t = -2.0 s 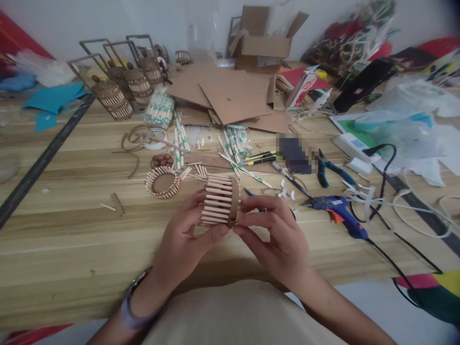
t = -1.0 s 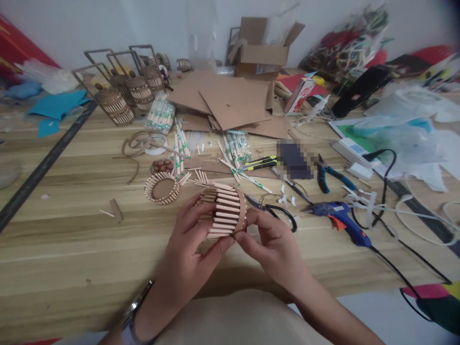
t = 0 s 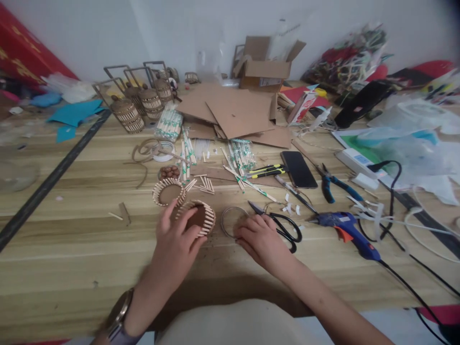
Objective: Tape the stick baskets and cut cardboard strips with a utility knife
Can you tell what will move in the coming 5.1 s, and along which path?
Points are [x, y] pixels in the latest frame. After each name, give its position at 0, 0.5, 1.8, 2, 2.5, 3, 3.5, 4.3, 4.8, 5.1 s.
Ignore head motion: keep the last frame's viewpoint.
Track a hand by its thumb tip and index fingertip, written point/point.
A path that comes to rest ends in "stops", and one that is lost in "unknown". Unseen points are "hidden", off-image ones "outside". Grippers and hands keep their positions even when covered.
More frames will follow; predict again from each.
round stick basket: [198, 218] [209, 220] [208, 212] stops
thin roll of double-sided tape: [234, 221] [234, 221] [234, 221] [234, 221] [234, 221] [234, 221] [234, 221] [234, 221] [234, 221] [231, 193]
short curled cardboard strip: hidden hidden [246, 231] [246, 175] [218, 156] stops
long narrow cardboard strip: hidden hidden hidden hidden hidden hidden [233, 267] [240, 248] stops
black-handled scissors: [280, 226] [280, 226] [280, 226] [280, 226] [280, 226] [280, 226] [280, 226] [276, 209] stops
left hand: [200, 230]/[200, 234] [203, 226]/[199, 217] [209, 245]/[209, 224] [211, 240]/[211, 229] [160, 166]/[161, 166] [149, 150]/[154, 154] [201, 264]/[214, 262] [197, 253]/[216, 254] [205, 259]/[216, 252] [203, 266]/[216, 255]
right hand: [238, 237]/[237, 237] [234, 203]/[232, 206] [257, 223]/[258, 233] [250, 174]/[249, 179] [241, 208]/[234, 198] [239, 210]/[230, 200] [257, 267]/[254, 271] [267, 241]/[268, 248] [260, 232]/[265, 236] [232, 204]/[235, 204]

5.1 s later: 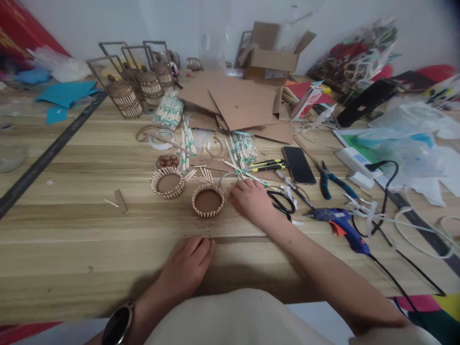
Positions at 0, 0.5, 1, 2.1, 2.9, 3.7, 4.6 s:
thin roll of double-sided tape: [231, 185] [239, 230] [238, 227] [223, 255] stops
long narrow cardboard strip: [236, 240] [226, 239] [223, 240] [204, 241] stops
left hand: [201, 255]/[213, 244] [205, 244]/[212, 231] [206, 249]/[211, 249] [200, 264]/[205, 249] [192, 264]/[193, 254] [192, 265]/[194, 254] [192, 260]/[193, 254]
right hand: [231, 196]/[234, 196] [242, 247]/[245, 256] [236, 244]/[229, 242] [207, 237]/[212, 244] stops

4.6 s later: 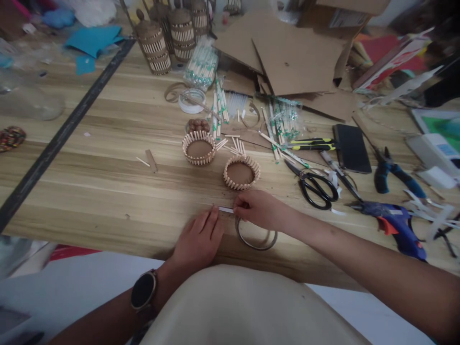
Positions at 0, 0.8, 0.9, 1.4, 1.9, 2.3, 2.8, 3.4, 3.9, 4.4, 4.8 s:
thin roll of double-sided tape: [257, 231] [272, 229] [275, 231] [279, 237] [279, 236] [282, 239] [286, 240] hidden hidden [292, 249] [284, 244]
long narrow cardboard strip: [230, 213] [244, 213] [244, 213] [245, 215] [244, 214] [244, 219] [249, 222] [280, 211] [266, 197] [246, 213] [241, 221]
left hand: [218, 227]/[218, 222] [219, 219]/[223, 208] [219, 219]/[224, 208] [220, 221]/[224, 209] [219, 215]/[222, 211] [221, 208]/[225, 211] [229, 220]/[231, 228] [231, 220]/[228, 226] [220, 217]/[217, 225] [216, 220]/[222, 226] [213, 221]/[217, 224]
right hand: [236, 210]/[238, 218] [252, 212]/[257, 222] [253, 213]/[257, 220] [254, 213]/[257, 219] [254, 212]/[259, 220] [255, 218]/[258, 224] [263, 220]/[266, 227] [276, 236]/[275, 244] [296, 242]/[288, 253] [260, 224]/[267, 226] [259, 229]/[267, 227]

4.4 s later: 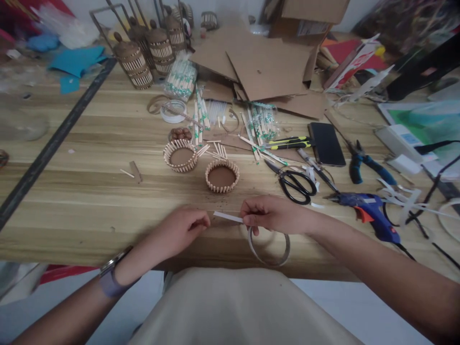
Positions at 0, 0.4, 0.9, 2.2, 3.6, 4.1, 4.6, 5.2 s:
thin roll of double-sided tape: [269, 244] [264, 241] [264, 240] [268, 239] hidden hidden [262, 238] [257, 228]
long narrow cardboard strip: [230, 215] [226, 223] [227, 225] [229, 224] [239, 215] [235, 201] [219, 218] [219, 217]
left hand: [201, 224]/[207, 229] [199, 225]/[204, 228] [207, 239]/[215, 233] [207, 237]/[219, 226] [225, 222]/[222, 228] [219, 215]/[217, 223] [203, 218]/[210, 223] [212, 229]/[217, 224]
right hand: [238, 223]/[248, 224] [240, 229]/[249, 226] [240, 228]/[248, 228] [243, 221]/[247, 230] [251, 231]/[246, 237] [260, 240]/[256, 251] [237, 219]/[242, 224] [236, 214]/[243, 219]

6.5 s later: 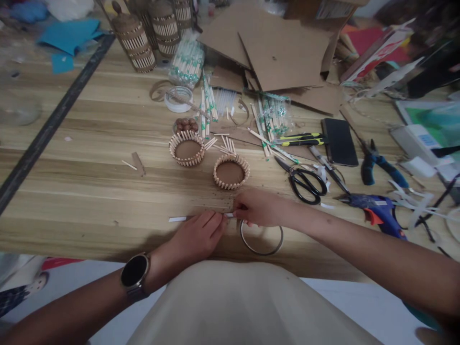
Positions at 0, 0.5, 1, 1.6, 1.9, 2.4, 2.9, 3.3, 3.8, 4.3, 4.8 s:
thin roll of double-sided tape: [260, 235] [263, 233] [271, 229] [272, 230] [271, 229] [271, 234] [272, 237] [274, 239] [268, 235] [268, 239] [264, 241]
long narrow cardboard strip: [224, 216] [229, 215] [231, 215] [233, 215] [235, 216] [240, 215] [236, 218] [234, 221] [231, 218] [201, 219] [199, 220]
left hand: [217, 230]/[227, 219] [220, 228]/[228, 218] [220, 227]/[227, 218] [220, 227]/[232, 216] [223, 218]/[229, 213] [232, 217]/[231, 225] [226, 217]/[224, 224] [222, 217]/[229, 225] [226, 227]/[225, 227] [227, 230]/[230, 227] [227, 231]/[229, 229]
right hand: [236, 214]/[245, 225] [239, 213]/[244, 225] [247, 213]/[253, 222] [246, 211]/[251, 221] [247, 213]/[249, 220] [248, 215]/[252, 220] [262, 238]/[264, 246] [249, 221]/[257, 227] [246, 217]/[251, 225] [246, 217]/[252, 228] [244, 218]/[252, 230]

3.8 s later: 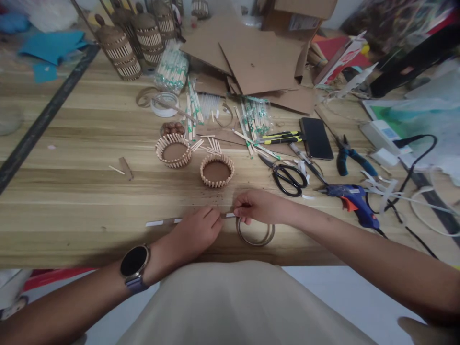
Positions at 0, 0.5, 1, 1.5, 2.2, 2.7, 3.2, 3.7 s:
thin roll of double-sided tape: [255, 228] [255, 232] [251, 235] [252, 235] [255, 234] [259, 235] [264, 231] [264, 233]
long narrow cardboard strip: [221, 216] [191, 219] [189, 220] [189, 219] [189, 219] [190, 219] [190, 220] [225, 217]
left hand: [216, 224]/[216, 225] [216, 227]/[220, 225] [217, 228]/[219, 227] [216, 229]/[219, 226] [218, 229]/[226, 220] [219, 230]/[229, 220] [218, 227]/[227, 219] [219, 218]/[224, 216]
right hand: [234, 213]/[239, 220] [235, 213]/[240, 223] [233, 214]/[240, 225] [234, 212]/[240, 226] [235, 212]/[241, 226] [239, 215]/[241, 226] [243, 214]/[248, 225] [242, 215]/[246, 227]

